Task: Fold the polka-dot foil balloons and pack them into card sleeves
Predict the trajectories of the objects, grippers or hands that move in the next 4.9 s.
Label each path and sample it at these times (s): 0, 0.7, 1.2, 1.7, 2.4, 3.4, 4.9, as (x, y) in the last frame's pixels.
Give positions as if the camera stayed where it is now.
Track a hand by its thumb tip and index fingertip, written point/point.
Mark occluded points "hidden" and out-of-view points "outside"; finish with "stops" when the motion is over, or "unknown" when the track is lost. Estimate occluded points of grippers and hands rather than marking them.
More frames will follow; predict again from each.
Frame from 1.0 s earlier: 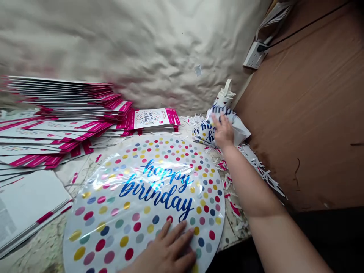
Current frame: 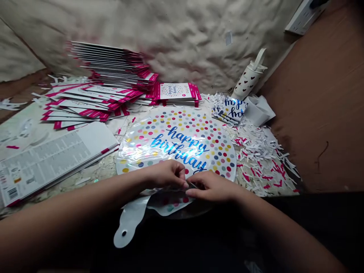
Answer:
polka-dot foil birthday balloon: (177, 152) (177, 153) (179, 133) (175, 135) (174, 137) (156, 133) (177, 160)
left hand: (189, 186)/(182, 183) (132, 184)/(149, 180) (144, 132)/(142, 135) (147, 173)/(162, 169) (167, 164)/(165, 146) unknown
right hand: (191, 192)/(189, 192) (230, 185)/(219, 163) (219, 131)/(221, 136) (215, 131)/(217, 134) (209, 154)/(216, 143) (144, 158)/(130, 142) (194, 172)/(186, 169)

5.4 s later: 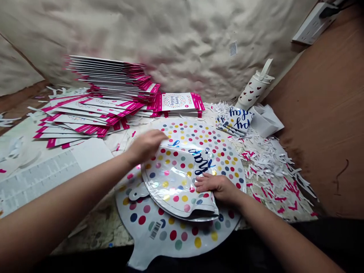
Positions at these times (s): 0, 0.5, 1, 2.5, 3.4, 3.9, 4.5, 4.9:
polka-dot foil birthday balloon: (179, 179) (181, 168) (177, 167) (181, 166) (261, 97) (244, 119) (249, 125) (249, 125)
polka-dot foil birthday balloon: (219, 163) (219, 163) (219, 163) (219, 163) (219, 163) (219, 163) (183, 170) (181, 172)
left hand: (161, 144)/(169, 141) (174, 156)/(177, 144) (190, 206)/(184, 178) (173, 171)/(167, 181) (211, 237)/(223, 207) (213, 250)/(223, 221) (208, 219)/(195, 208) (200, 217)/(197, 215)
right hand: (202, 194)/(195, 191) (211, 167)/(212, 178) (200, 173)/(200, 165) (191, 159)/(190, 160) (255, 118)/(261, 102) (232, 128)/(238, 112) (222, 225)/(213, 213) (209, 217)/(209, 214)

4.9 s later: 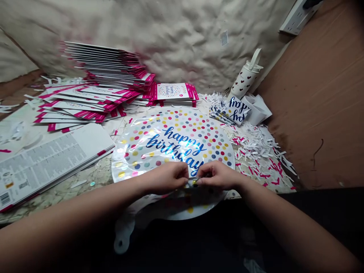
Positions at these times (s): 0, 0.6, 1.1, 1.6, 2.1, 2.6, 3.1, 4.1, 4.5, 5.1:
polka-dot foil birthday balloon: (173, 150) (177, 158) (176, 155) (176, 149) (176, 129) (168, 136) (173, 135) (150, 126) (139, 134) (159, 144)
left hand: (189, 184)/(187, 184) (131, 210)/(143, 203) (128, 209)/(144, 189) (132, 184)/(144, 172) (140, 145)/(137, 137) (155, 171)/(163, 156) (160, 175)/(161, 157) unknown
right hand: (197, 183)/(198, 183) (220, 190)/(209, 182) (231, 177)/(220, 172) (231, 173)/(219, 164) (221, 145)/(223, 149) (213, 137)/(220, 142) (163, 157)/(162, 144) (126, 166)/(128, 144) (151, 165)/(141, 155) unknown

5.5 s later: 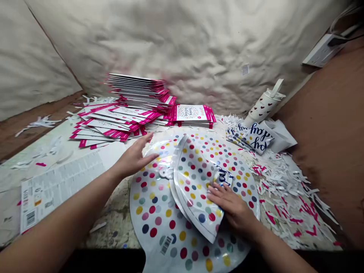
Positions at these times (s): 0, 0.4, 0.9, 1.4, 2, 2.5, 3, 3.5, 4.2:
polka-dot foil birthday balloon: (197, 184) (200, 186) (195, 183) (202, 184) (212, 166) (201, 182) (201, 181) (194, 172) (196, 183)
left hand: (158, 155)/(154, 134) (187, 151)/(189, 134) (171, 132)/(169, 129) (192, 178)/(200, 172) (205, 180)/(199, 152) (194, 157)/(202, 149) (215, 179)/(217, 163) (199, 187)/(199, 168) (185, 193)/(190, 178)
right hand: (224, 204)/(209, 195) (223, 208)/(209, 201) (220, 202)/(206, 196) (225, 192)/(221, 190) (240, 152)/(235, 147) (227, 208)/(211, 195) (229, 204)/(218, 201) (219, 165)/(220, 172) (219, 205)/(217, 189)

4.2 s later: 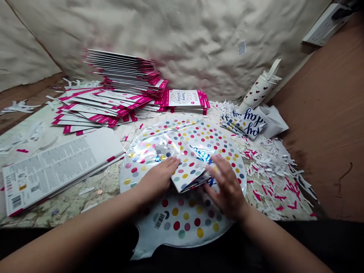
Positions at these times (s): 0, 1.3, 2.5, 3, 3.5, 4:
polka-dot foil birthday balloon: (185, 165) (183, 155) (246, 125) (255, 124) stops
polka-dot foil birthday balloon: (183, 200) (183, 200) (183, 200) (186, 164) (187, 161) (183, 150)
left hand: (175, 177)/(181, 162) (165, 154)/(164, 154) (204, 220)/(217, 211) (191, 206)/(197, 201) (135, 186)/(143, 176) (160, 169)/(161, 155)
right hand: (207, 185)/(204, 169) (177, 160)/(176, 146) (236, 123)/(244, 117) (239, 207)/(219, 195) (236, 177)/(234, 178) (228, 150)/(232, 154)

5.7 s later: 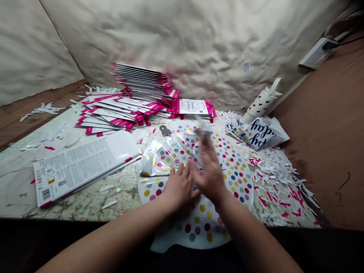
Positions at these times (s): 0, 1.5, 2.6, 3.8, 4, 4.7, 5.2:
polka-dot foil birthday balloon: (176, 154) (172, 153) (208, 140) (189, 175) (191, 172) (196, 156) (199, 162)
right hand: (191, 165)/(199, 141) (161, 182)/(148, 163) (236, 168)/(226, 162) (226, 200)/(217, 197) (228, 181)/(225, 188) (220, 162)/(221, 162) (218, 184)/(210, 175)

